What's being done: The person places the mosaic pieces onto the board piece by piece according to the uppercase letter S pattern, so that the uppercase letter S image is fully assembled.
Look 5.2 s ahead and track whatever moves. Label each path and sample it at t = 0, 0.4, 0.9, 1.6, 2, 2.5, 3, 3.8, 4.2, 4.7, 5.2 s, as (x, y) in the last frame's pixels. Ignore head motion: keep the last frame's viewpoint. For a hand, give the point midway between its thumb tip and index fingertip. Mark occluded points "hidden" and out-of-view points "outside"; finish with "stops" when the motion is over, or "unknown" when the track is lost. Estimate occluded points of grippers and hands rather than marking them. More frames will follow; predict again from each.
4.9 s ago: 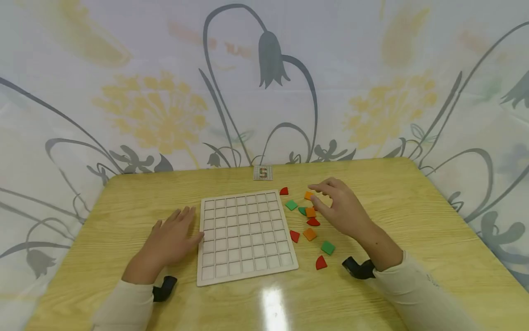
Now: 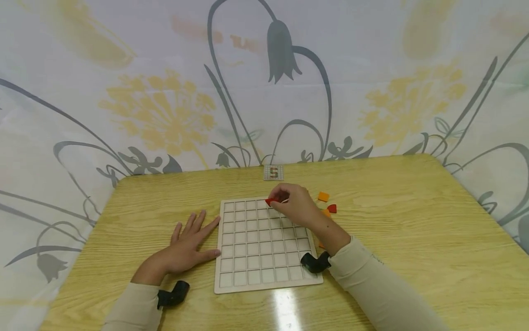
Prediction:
red quarter-circle tile: (269, 201) (272, 209) (272, 212) stops
right hand: (271, 203) (275, 209) (275, 212) (275, 210) (274, 211) (273, 211) (272, 212) (272, 211) (278, 202) (296, 192) (310, 190)

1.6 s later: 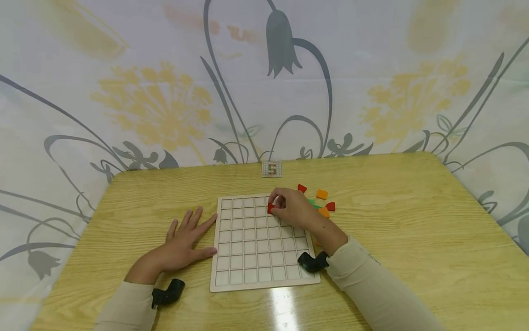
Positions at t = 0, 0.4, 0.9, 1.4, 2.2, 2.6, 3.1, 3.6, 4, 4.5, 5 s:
right hand: (273, 207) (272, 209) (270, 209) (270, 210) (270, 209) (276, 200) (295, 191) (309, 188) (317, 189) (320, 194) (321, 197)

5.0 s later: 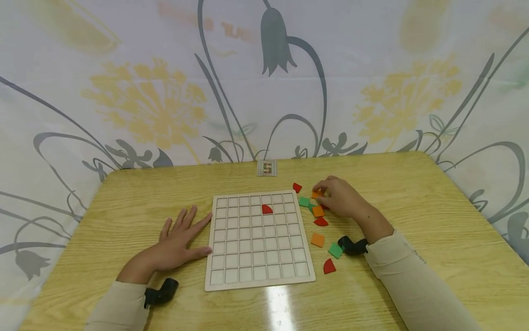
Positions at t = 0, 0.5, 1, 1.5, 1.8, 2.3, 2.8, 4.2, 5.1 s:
orange square tile: (317, 195) (317, 195) (316, 196) (313, 194) (303, 193) (276, 195) (257, 199) (257, 210) (257, 210)
right hand: (316, 196) (316, 196) (317, 196) (312, 195) (303, 194) (276, 198) (257, 201) (256, 209) (256, 211)

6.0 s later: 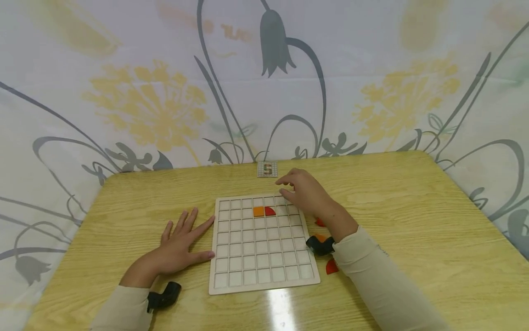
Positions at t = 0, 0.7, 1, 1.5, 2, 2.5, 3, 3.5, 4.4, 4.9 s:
red quarter-circle tile: hidden (298, 187) (298, 188) (299, 189) (302, 189) (303, 189) (303, 189) (303, 189) (296, 188) (285, 192)
right hand: (280, 188) (297, 188) (297, 188) (298, 189) (299, 191) (301, 190) (302, 190) (301, 191) (294, 191) (283, 195)

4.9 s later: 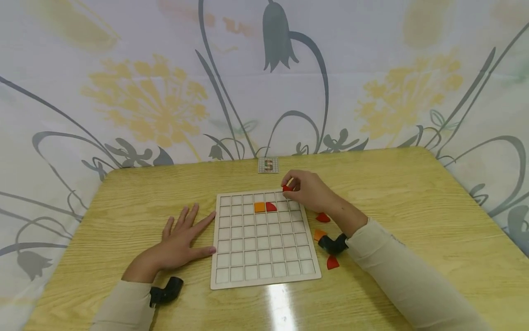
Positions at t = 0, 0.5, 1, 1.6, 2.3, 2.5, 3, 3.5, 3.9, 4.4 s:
red quarter-circle tile: (286, 188) (264, 196) (251, 203) (247, 207) stops
right hand: (284, 191) (265, 195) (253, 202) (251, 205) (251, 207) (251, 207) (250, 208) (250, 207) (270, 190) (298, 182)

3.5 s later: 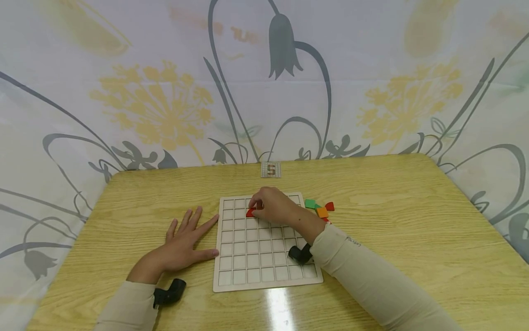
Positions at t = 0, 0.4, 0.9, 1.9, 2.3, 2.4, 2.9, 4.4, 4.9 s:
orange square tile: (322, 212) (322, 212) (322, 212) (322, 212) (322, 211) (322, 211) (322, 210) (291, 209) (270, 214)
right hand: (253, 210) (273, 194) (300, 186) (320, 209) (321, 212) (321, 213) (321, 212) (289, 212) (267, 220)

